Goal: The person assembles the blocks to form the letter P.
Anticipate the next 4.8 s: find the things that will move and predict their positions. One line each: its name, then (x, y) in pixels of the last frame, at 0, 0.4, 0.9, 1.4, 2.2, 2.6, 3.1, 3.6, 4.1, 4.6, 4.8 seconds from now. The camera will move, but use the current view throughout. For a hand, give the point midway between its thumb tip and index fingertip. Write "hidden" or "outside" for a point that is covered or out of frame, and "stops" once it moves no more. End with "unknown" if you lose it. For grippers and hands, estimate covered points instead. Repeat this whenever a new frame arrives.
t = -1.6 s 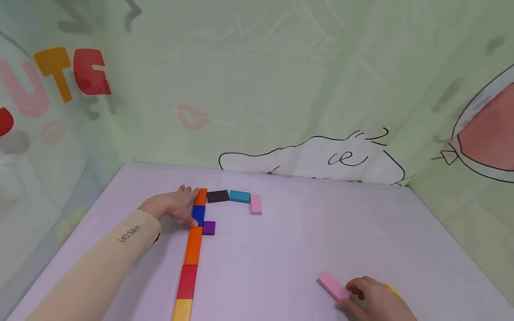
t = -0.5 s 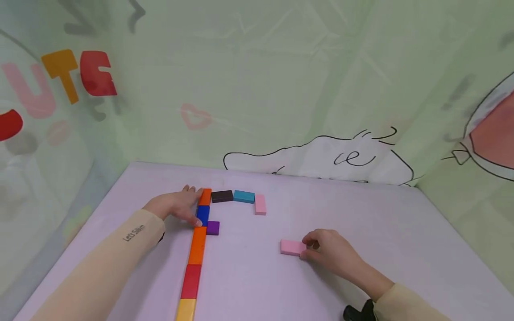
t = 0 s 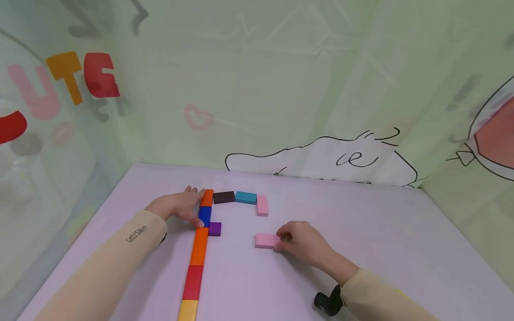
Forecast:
pink rectangular block: (267, 241) (255, 237) (241, 234) (235, 233) stops
right hand: (289, 242) (275, 239) (261, 234) (255, 233) (254, 233) (254, 232) (254, 233) (259, 236) (314, 251) (386, 281) (404, 294)

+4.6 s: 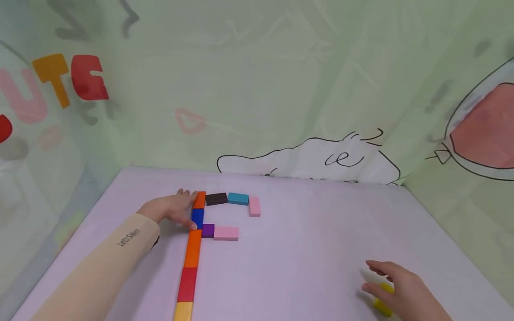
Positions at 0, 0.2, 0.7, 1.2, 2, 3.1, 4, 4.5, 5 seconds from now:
yellow rectangular block: (385, 300) (385, 300) (385, 300) (385, 297) (346, 270) (287, 243) (257, 231) (252, 227) (250, 225)
right hand: (374, 274) (390, 286) (400, 303) (399, 302) (359, 274) (301, 248) (271, 236) (266, 234) (264, 231)

